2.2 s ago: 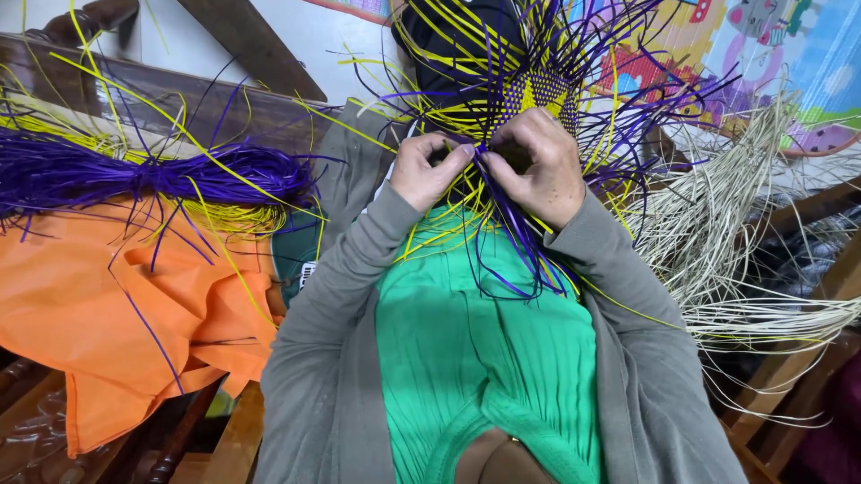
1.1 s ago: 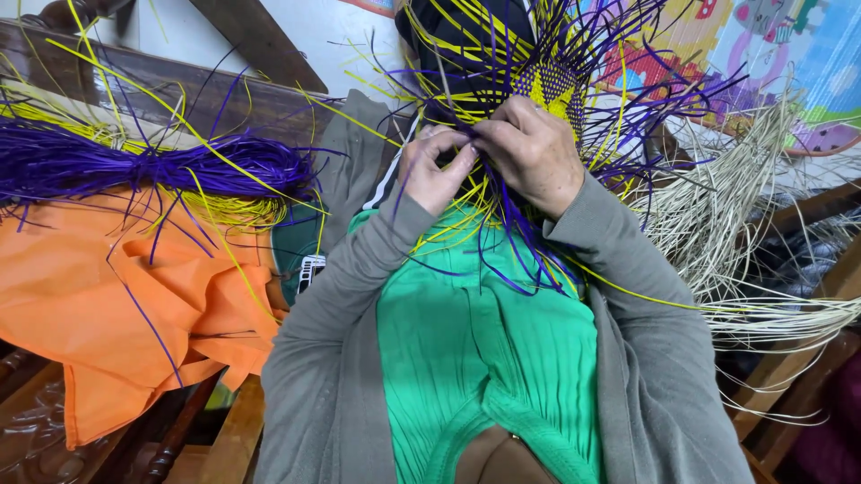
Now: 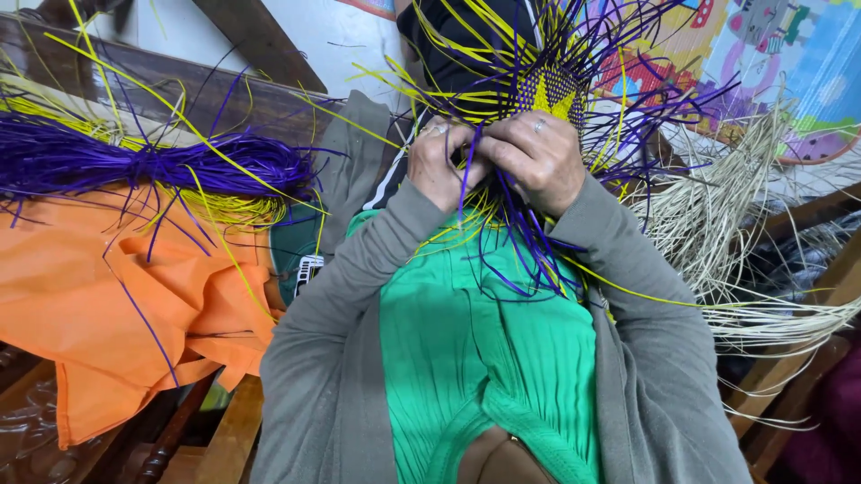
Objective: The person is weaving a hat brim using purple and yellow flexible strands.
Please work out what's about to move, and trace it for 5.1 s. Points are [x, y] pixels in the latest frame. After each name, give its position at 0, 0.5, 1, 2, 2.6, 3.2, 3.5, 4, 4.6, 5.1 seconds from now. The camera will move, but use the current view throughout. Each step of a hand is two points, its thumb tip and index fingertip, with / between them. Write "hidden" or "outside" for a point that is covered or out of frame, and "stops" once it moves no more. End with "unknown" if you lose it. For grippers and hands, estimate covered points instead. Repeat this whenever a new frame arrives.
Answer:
purple and yellow woven hat piece with star pattern: [548, 105] [550, 101] [546, 110] [548, 117] [551, 113] [542, 114] [545, 115] [549, 144] [544, 143] [544, 126]
right hand: [494, 167]/[478, 140] [495, 131]/[495, 135] [511, 159]/[500, 148] [507, 150]/[503, 146] [489, 139]/[486, 139] [492, 136]/[490, 130] [489, 137]/[491, 131] [439, 216]/[434, 213] [440, 233]/[431, 226] [490, 158]/[488, 154]

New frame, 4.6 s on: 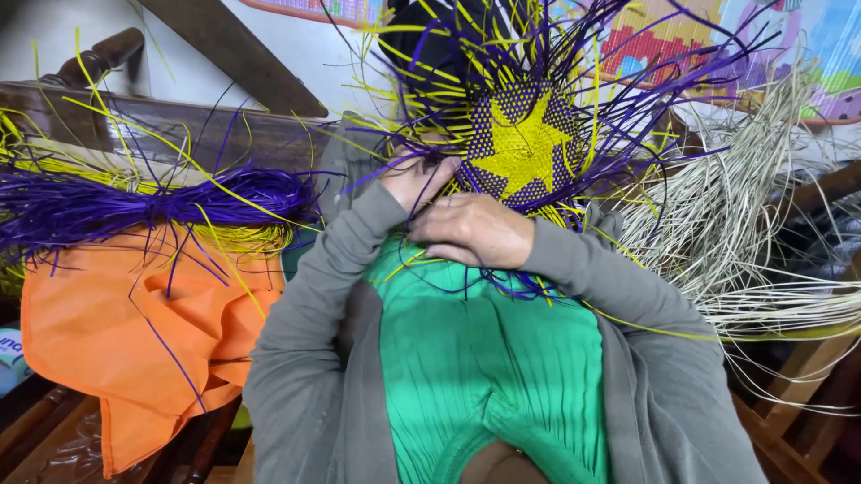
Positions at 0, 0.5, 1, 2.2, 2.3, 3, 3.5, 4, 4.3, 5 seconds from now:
purple and yellow woven hat piece with star pattern: [522, 145] [520, 128] [514, 129] [518, 129] [517, 128] [518, 151] [512, 127] [511, 120] [509, 121] [509, 128]
left hand: [467, 162]/[464, 149] [470, 161]/[454, 147] [450, 166]/[451, 162] [459, 170]/[454, 162] [460, 170]/[454, 161] [462, 169]/[460, 161] [461, 163]/[455, 155] [457, 160]/[451, 151] [461, 161]/[458, 152] [462, 155]/[455, 145]
right hand: [426, 244]/[418, 238] [469, 166]/[467, 162] [461, 175]/[460, 168] [465, 152]/[469, 166] [460, 141]/[468, 160] [429, 101]/[425, 101] [476, 164]/[474, 156] [455, 154]/[455, 148] [470, 168]/[472, 164] [453, 213]/[454, 154]

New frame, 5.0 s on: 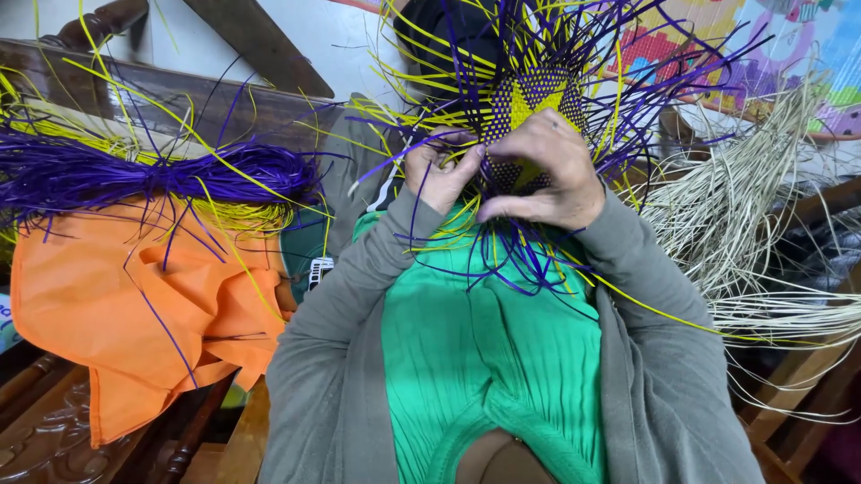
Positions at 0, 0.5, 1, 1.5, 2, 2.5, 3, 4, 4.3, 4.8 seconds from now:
purple and yellow woven hat piece with star pattern: [533, 124] [535, 119] [537, 127] [531, 141] [533, 128] [533, 123] [532, 120] [536, 122] stops
right hand: [473, 207]/[480, 146] [484, 147]/[472, 145] [479, 190]/[479, 184] [444, 210]/[428, 202] [478, 144]/[479, 141] [475, 139]/[478, 129] [472, 159]/[476, 157] [490, 145]/[488, 134] [490, 155]/[486, 157] [486, 153]/[487, 148]

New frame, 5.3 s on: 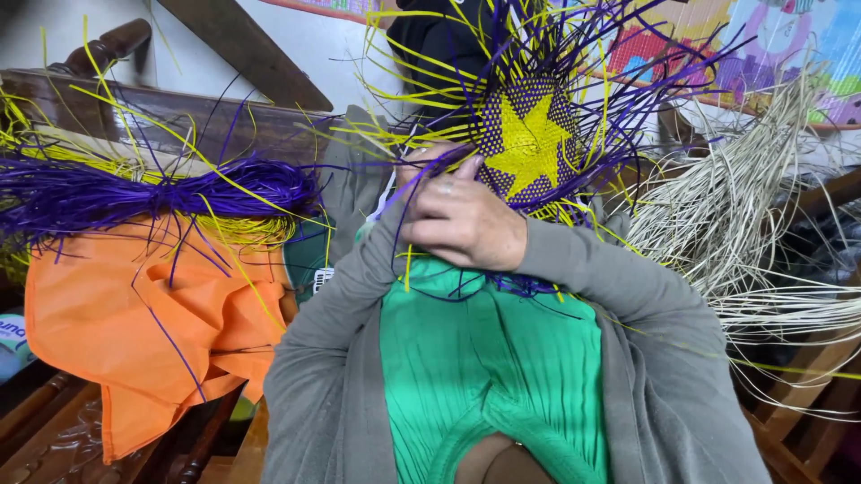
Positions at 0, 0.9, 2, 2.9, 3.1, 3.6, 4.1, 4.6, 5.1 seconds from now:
purple and yellow woven hat piece with star pattern: [527, 142] [517, 125] [524, 123] [484, 116] [462, 134] [477, 105] [513, 103] [517, 109] [513, 115]
single purple strand: hidden hidden hidden hidden hidden hidden hidden [209, 137] [190, 116]
left hand: [476, 164]/[471, 151] [453, 153]/[454, 146] [463, 156]/[462, 150] [452, 144]/[449, 140] [449, 144]/[447, 139] [420, 130]/[431, 125] [195, 90]/[147, 84] [208, 155]/[208, 145] [189, 158]/[189, 148]
right hand: [415, 239]/[406, 237] [461, 138]/[466, 133] [468, 137]/[467, 140] [456, 178]/[443, 168] [423, 233]/[402, 212] [454, 196]/[446, 178] [484, 181]/[481, 166] [478, 185]/[478, 173] [474, 192]/[471, 181]

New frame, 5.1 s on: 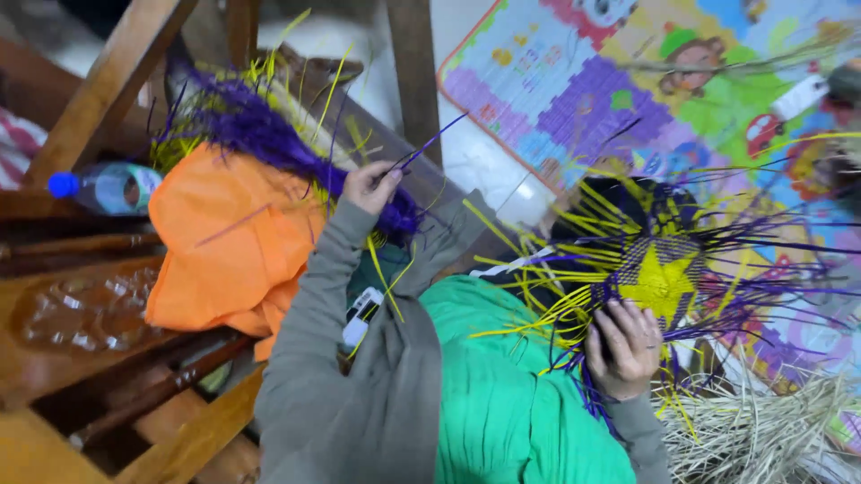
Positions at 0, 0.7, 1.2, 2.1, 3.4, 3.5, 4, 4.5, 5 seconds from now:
purple and yellow woven hat piece with star pattern: [657, 282] [650, 277] [657, 272] [655, 278] [658, 273] [660, 274] [658, 278] [659, 276] [655, 261]
left hand: [395, 173]/[399, 167] [357, 228]/[356, 234] [402, 277]/[403, 256] [591, 278]/[593, 266] [602, 278]/[598, 272] [596, 279]/[598, 272] [593, 301]/[592, 296] [626, 276]/[597, 263] [599, 275]/[589, 258]
right hand: [590, 318]/[594, 309] [584, 314]/[588, 305] [591, 316]/[594, 307] [595, 321]/[597, 317] [594, 320]/[596, 314] [595, 319]/[596, 314] [597, 323]/[599, 320] [616, 327]/[616, 324] [619, 274]/[618, 264]

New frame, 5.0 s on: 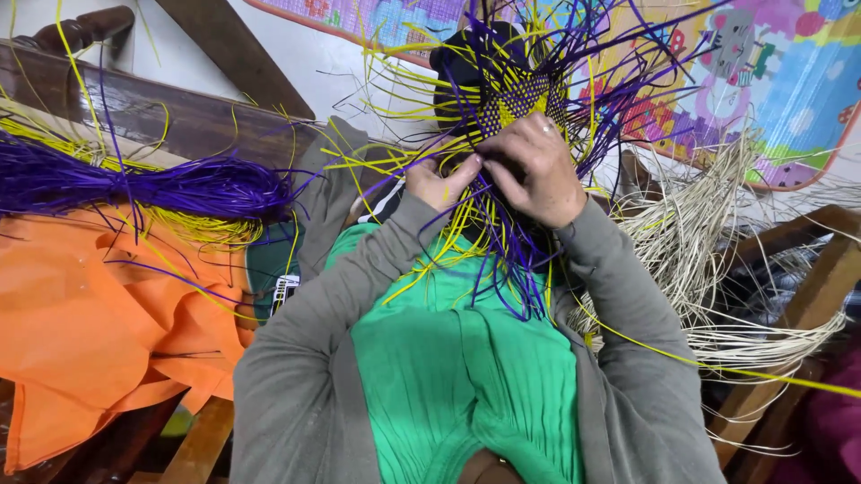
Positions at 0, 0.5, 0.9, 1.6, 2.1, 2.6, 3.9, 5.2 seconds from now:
purple and yellow woven hat piece with star pattern: [522, 121] [525, 121] [526, 122] [528, 153] [530, 152] [522, 126] [519, 129] [522, 122]
left hand: [480, 159]/[465, 143] [478, 161]/[478, 151] [484, 161]/[484, 150] [478, 161]/[476, 164] [479, 162]/[476, 162] [481, 161]/[484, 151] [474, 158]/[473, 162] [471, 155]/[476, 156]
right hand: [486, 158]/[481, 147] [491, 161]/[483, 148] [493, 166]/[494, 161] [450, 220]/[443, 212] [428, 225]/[422, 213] [491, 167]/[485, 157] [491, 165]/[489, 169] [489, 155]/[489, 148]

